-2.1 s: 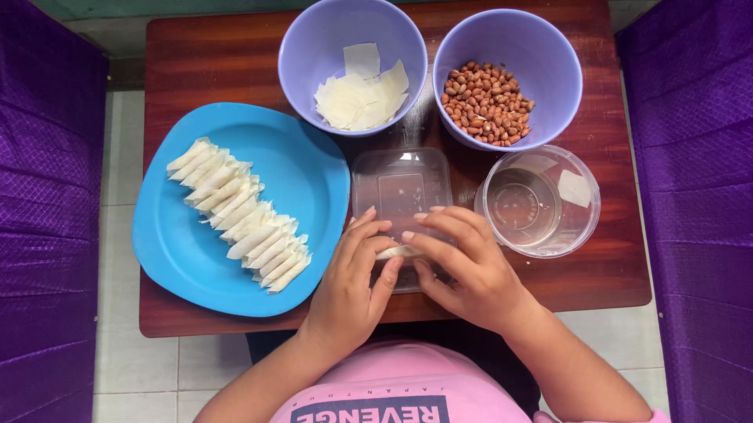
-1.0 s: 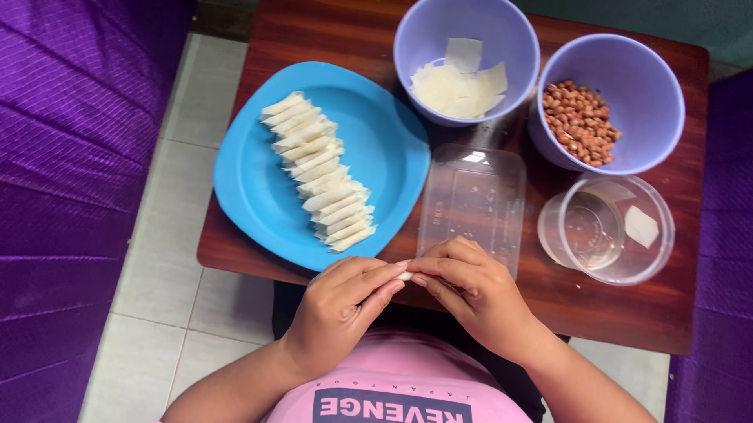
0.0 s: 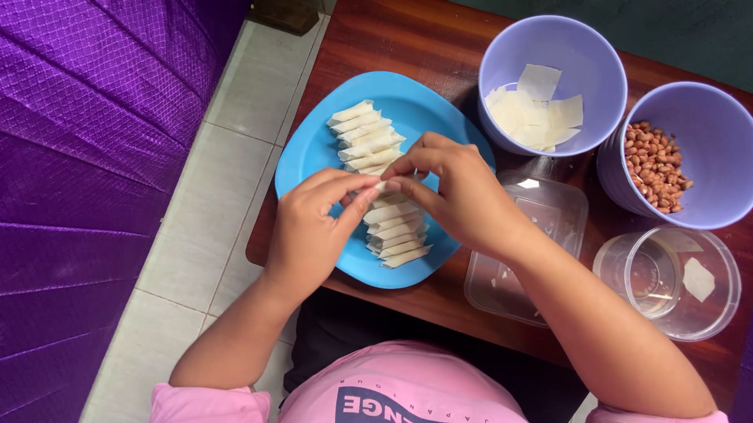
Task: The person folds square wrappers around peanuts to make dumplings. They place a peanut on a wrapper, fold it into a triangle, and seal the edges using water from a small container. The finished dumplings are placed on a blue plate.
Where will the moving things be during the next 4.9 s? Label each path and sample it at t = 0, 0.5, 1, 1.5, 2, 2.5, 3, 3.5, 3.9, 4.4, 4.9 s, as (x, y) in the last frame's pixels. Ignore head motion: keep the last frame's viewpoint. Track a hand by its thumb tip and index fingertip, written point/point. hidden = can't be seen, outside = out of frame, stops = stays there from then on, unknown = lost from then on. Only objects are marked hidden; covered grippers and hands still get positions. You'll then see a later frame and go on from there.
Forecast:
rolled white dumpling: (381, 186) (375, 169) (384, 166) stops
square white wrapper: hidden hidden hidden hidden (527, 110) (526, 105) (536, 106) (567, 137) (534, 257) (519, 274) (506, 270)
left hand: (376, 192)/(378, 181) (365, 173)/(368, 166) (372, 181)/(368, 178) (489, 101)/(485, 102) (501, 99)/(509, 102) (495, 127)/(503, 102) (516, 115)/(502, 102) (580, 140)/(615, 91) (537, 260)/(553, 233) (519, 305)/(528, 282) (500, 300)/(516, 254)
right hand: (392, 182)/(384, 182) (383, 167)/(383, 162) (408, 191)/(411, 180) (564, 122)/(546, 89) (557, 115)/(555, 105) (564, 106)/(553, 94) (573, 115)/(557, 86) (602, 137)/(596, 96) (572, 263)/(574, 220) (573, 299)/(566, 266) (524, 283)/(536, 264)

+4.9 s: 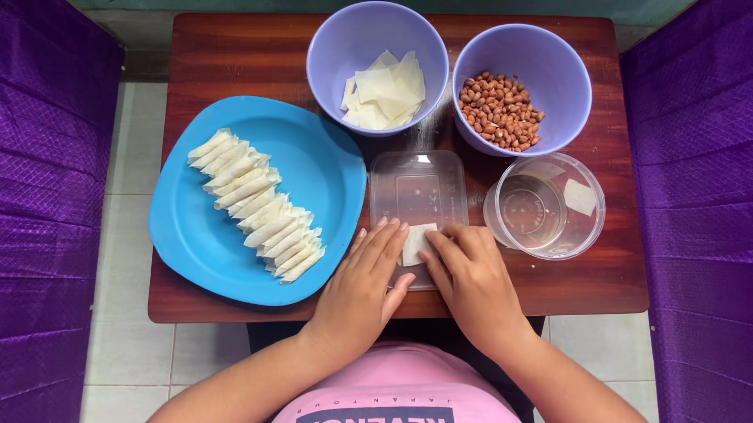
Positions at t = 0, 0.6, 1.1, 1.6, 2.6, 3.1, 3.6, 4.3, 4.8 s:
left hand: (411, 276)/(408, 229) (413, 274)/(413, 246) (478, 191)/(472, 184) (487, 90)/(486, 105) (415, 273)/(425, 238) (414, 262)/(418, 220) (407, 255)/(416, 219) (408, 255)/(417, 224) (402, 250)/(415, 222)
right hand: (423, 254)/(429, 232) (423, 264)/(418, 245) (535, 177)/(535, 154) (520, 115)/(517, 116) (432, 276)/(433, 259) (417, 252)/(414, 243) stops

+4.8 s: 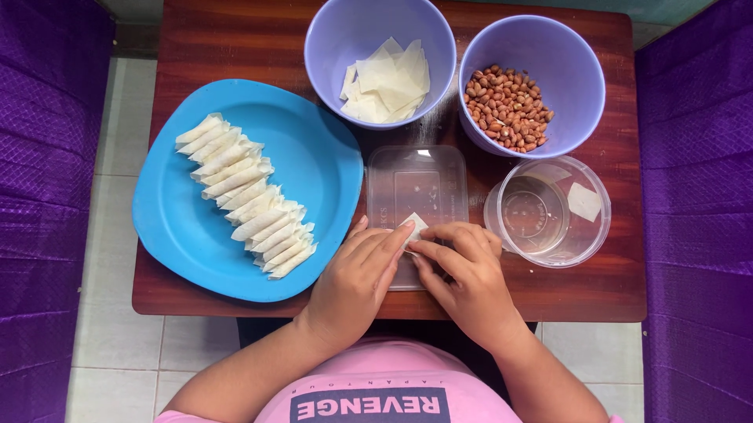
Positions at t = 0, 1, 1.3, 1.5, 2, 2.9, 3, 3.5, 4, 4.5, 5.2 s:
left hand: (399, 252)/(414, 224) (410, 253)/(404, 247) (412, 255)/(403, 250) (410, 255)/(403, 250) (400, 258)/(406, 255) (409, 253)/(408, 244) (409, 253)/(408, 244) (412, 256)/(412, 235) stops

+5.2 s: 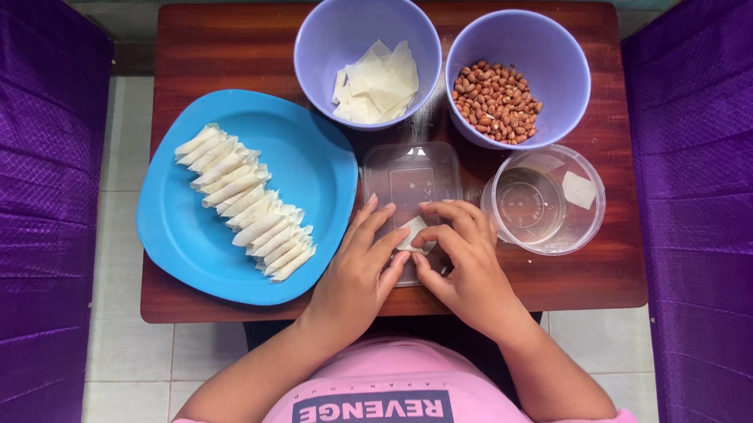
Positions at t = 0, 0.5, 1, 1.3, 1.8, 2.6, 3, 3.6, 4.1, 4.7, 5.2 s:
left hand: (407, 253)/(408, 232) (410, 253)/(408, 246) (406, 258)/(407, 253) (411, 253)/(408, 244) (407, 258)/(411, 231) (400, 258)/(409, 252) (403, 255)/(408, 244) (404, 252)/(407, 238) (406, 253)/(408, 234) (406, 253)/(408, 244) (407, 253)/(408, 244)

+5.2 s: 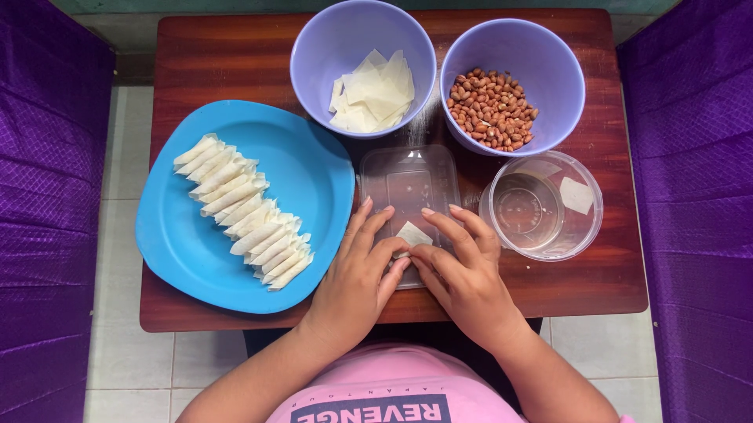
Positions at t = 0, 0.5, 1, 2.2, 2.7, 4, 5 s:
square white wrapper: (411, 239) (409, 233) (409, 234) (409, 236) (408, 242) (414, 248) (410, 254)
left hand: (405, 259)/(405, 251) (405, 260)/(405, 241) (405, 260)/(404, 244) (404, 259)/(405, 233) (402, 261)/(403, 247) stops
right hand: (416, 257)/(415, 250) (418, 249)/(413, 240) (415, 251)/(415, 237) (414, 249)/(415, 240) (413, 252)/(411, 245) (499, 239)/(522, 256) (418, 262)/(411, 248)

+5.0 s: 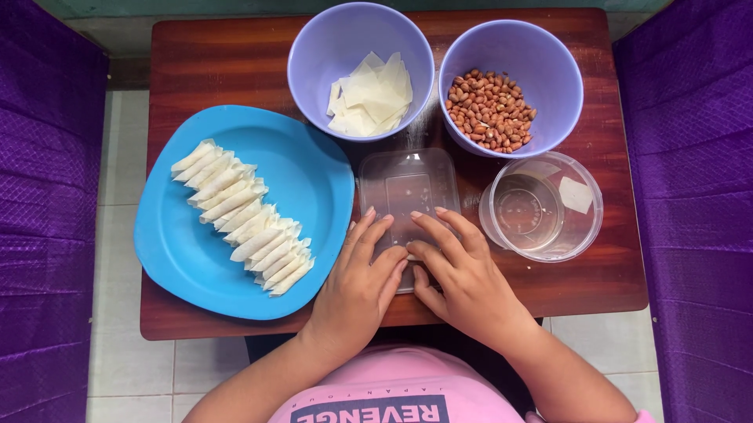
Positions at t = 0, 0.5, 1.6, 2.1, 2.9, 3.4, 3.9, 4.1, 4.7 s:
right hand: (419, 264)/(411, 249) (513, 253)/(532, 252) (422, 266)/(418, 253) (413, 267)/(418, 250) (414, 265)/(417, 251) (419, 265)/(418, 256) (422, 267)/(420, 256) (422, 265)/(420, 256) (420, 260)/(417, 248)

